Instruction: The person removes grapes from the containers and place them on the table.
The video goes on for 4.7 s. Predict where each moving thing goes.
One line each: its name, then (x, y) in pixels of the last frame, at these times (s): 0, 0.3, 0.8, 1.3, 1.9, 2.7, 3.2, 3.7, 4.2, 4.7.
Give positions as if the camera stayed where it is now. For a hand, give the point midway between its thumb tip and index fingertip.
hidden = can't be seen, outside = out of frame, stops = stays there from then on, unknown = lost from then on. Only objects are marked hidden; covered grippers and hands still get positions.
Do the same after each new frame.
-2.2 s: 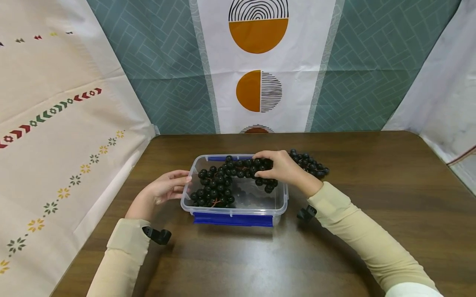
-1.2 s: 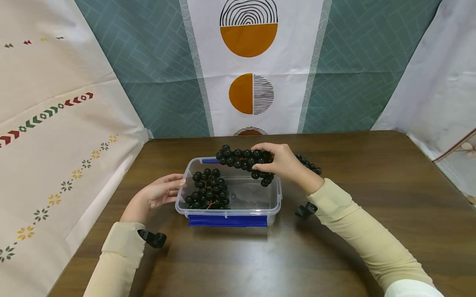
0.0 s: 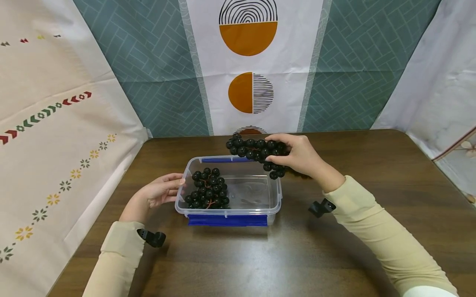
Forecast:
long bunch of black grapes: (258, 151) (261, 150) (266, 149) (277, 148) (289, 150) (305, 158) (311, 166) (314, 171) (313, 179) (312, 186)
right hand: (264, 150) (269, 149) (274, 148) (285, 148) (298, 150) (313, 158) (320, 166) (323, 173) (320, 180) (317, 185)

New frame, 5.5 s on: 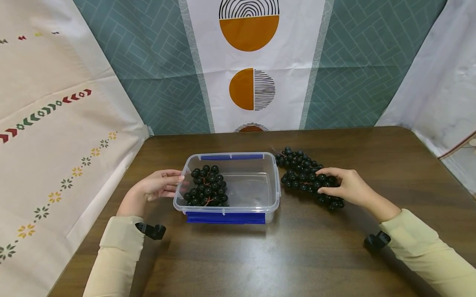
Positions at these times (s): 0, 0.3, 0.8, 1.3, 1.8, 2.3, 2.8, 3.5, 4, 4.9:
right hand: (316, 182) (316, 183) (317, 181) (319, 179) (318, 178) (314, 179) (310, 178) (297, 176) (288, 174) (265, 175)

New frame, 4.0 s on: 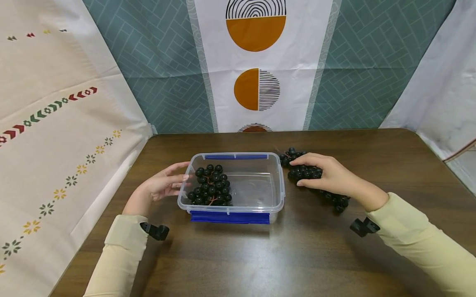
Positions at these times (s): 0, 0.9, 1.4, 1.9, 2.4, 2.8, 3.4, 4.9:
right hand: (294, 174) (270, 175) (254, 182) (242, 188) (231, 192) (222, 191) (215, 192) (211, 194)

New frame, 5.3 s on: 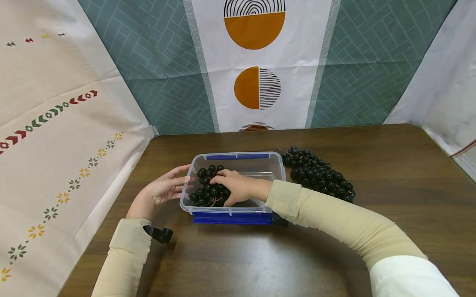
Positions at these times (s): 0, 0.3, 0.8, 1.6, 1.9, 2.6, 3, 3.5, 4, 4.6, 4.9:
compact bunch of black grapes: (212, 187) (212, 187) (212, 187) (213, 187) (212, 187) (216, 188) (220, 188) (222, 189) (224, 190) (229, 189) (232, 188)
right hand: (214, 195) (214, 195) (212, 195) (218, 195) (217, 195) (219, 190) (222, 192) (225, 191) (226, 190) (232, 185) (235, 184)

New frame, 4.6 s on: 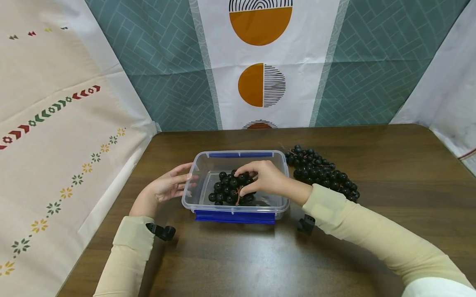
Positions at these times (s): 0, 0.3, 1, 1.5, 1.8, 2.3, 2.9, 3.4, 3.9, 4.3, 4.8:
compact bunch of black grapes: (232, 188) (235, 188) (239, 184) (243, 177) (246, 172) (255, 164) (269, 152) (285, 142) (306, 138) (324, 133) (340, 134)
right hand: (234, 184) (238, 183) (244, 178) (251, 171) (256, 166) (266, 157) (282, 144) (299, 135) (321, 130) (339, 126) (354, 126)

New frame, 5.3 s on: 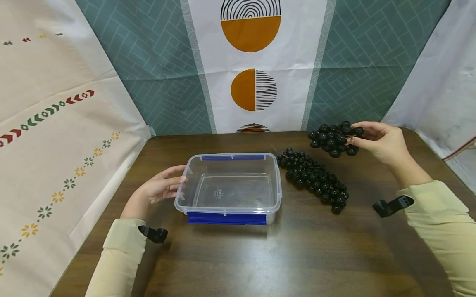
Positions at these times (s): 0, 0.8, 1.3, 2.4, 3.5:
compact bunch of black grapes: (335, 139) (343, 152) (346, 154) (351, 164) (349, 166)
right hand: (348, 132) (355, 145) (359, 148) (365, 164) (365, 168)

